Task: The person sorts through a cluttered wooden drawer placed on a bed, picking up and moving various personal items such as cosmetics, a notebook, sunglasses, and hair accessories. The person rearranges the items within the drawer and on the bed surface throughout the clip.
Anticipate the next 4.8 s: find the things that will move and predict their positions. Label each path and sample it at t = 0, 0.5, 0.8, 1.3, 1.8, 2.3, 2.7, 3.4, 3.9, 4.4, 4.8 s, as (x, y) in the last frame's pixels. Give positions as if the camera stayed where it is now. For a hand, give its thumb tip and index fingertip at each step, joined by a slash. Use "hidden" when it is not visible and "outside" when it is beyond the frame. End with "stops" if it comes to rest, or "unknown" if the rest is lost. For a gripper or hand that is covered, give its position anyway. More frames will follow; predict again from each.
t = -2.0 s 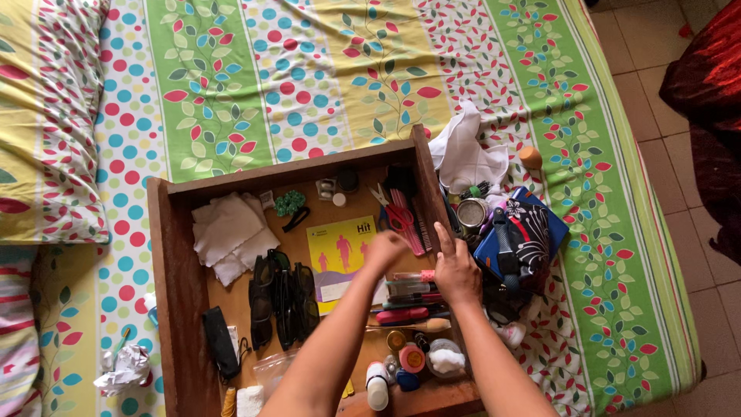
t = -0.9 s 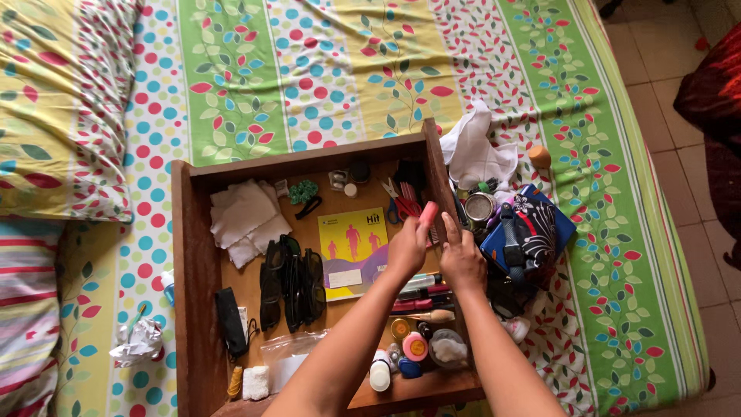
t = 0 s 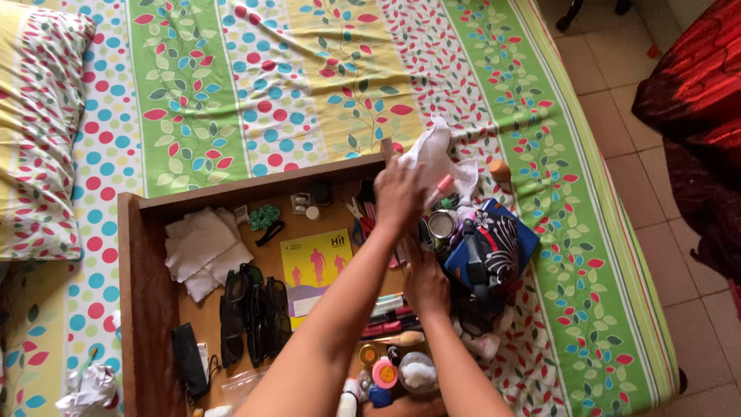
wooden-handled awl: (401, 339) (401, 339) (401, 339) (399, 337) (374, 281) (451, 222) (450, 232) hidden hidden hidden hidden
left hand: (425, 192)/(420, 165) (337, 329)/(327, 306) (349, 349)/(347, 324) (335, 345)/(343, 339) (320, 336)/(324, 329) (378, 364)/(367, 324) (272, 384)/(267, 363) (308, 383)/(306, 359) (233, 349)/(228, 333) (231, 275)/(217, 257) (218, 249)/(213, 242)
right hand: (408, 267)/(407, 235) (411, 270)/(409, 236) (408, 272)/(406, 236) (411, 269)/(410, 232) (398, 302)/(434, 273) (445, 250)/(445, 238) (452, 264)/(453, 255) (456, 348)/(451, 333) (442, 304)/(448, 283) (418, 316)/(444, 265) (412, 315)/(439, 266)

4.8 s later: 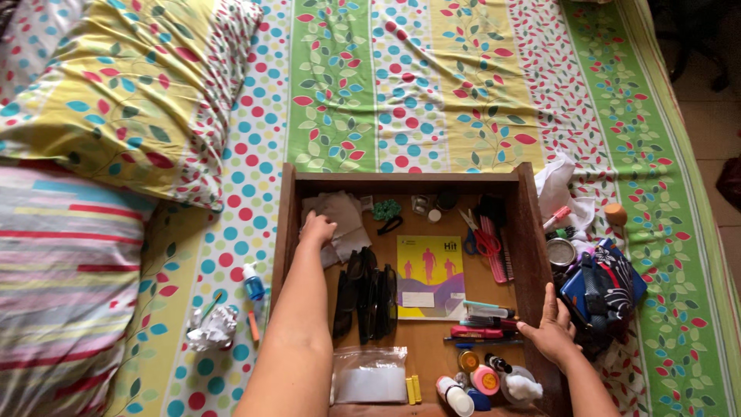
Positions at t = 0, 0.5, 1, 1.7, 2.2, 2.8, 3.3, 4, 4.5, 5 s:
white cloth: (339, 227) (344, 208) (486, 242) (639, 340) (627, 357) (611, 374) stops
white and pink roll-on bottle: (455, 396) (455, 396) (455, 396) (455, 396) (455, 396) (467, 386) (477, 366) (658, 372) (633, 364) (631, 370)
left hand: (334, 225)/(327, 218) (338, 207)/(327, 190) (460, 267)/(455, 221) (585, 412)/(599, 365) (456, 393)/(449, 361) (450, 399)/(444, 369) (457, 399)/(453, 370) (450, 386)/(446, 361) (415, 374)/(408, 353) (402, 380)/(398, 363)
right hand: (517, 325)/(553, 285) (515, 320)/(553, 281) (519, 312)/(563, 276) (665, 340)/(667, 321) (608, 380)/(613, 349) (460, 386)/(456, 354) (480, 368)/(481, 347) (649, 375)/(662, 384) (616, 359)/(635, 350) (441, 352)/(435, 346)

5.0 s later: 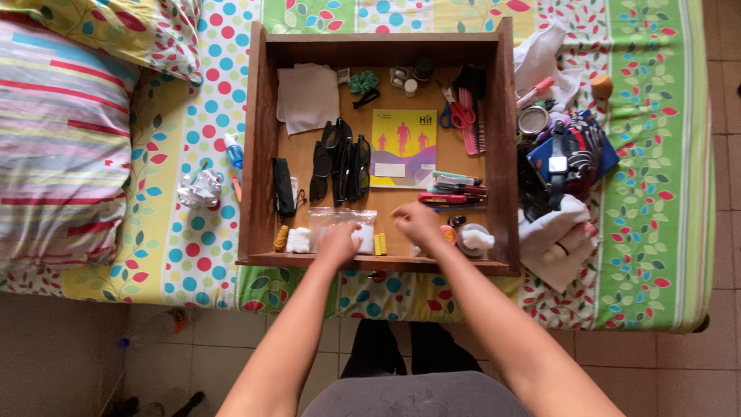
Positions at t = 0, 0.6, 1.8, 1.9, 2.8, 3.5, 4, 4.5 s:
clear zip bag with white pads: (343, 232) (343, 232) (343, 232) (343, 232) (344, 244) (398, 196) (516, 175) (598, 80)
left hand: (362, 239)/(360, 228) (362, 241)/(353, 240) (378, 246)/(376, 236) (377, 243)/(375, 233) (330, 234)/(326, 207) (376, 192)/(384, 194) (399, 179)/(400, 157) (393, 193)/(390, 177)
right hand: (398, 218)/(395, 214) (386, 247)/(388, 246) (531, 259)/(542, 249) (530, 261)/(538, 248) (561, 229)/(565, 217) (399, 216)/(405, 180) (526, 180)/(524, 177) (601, 89)/(603, 84)

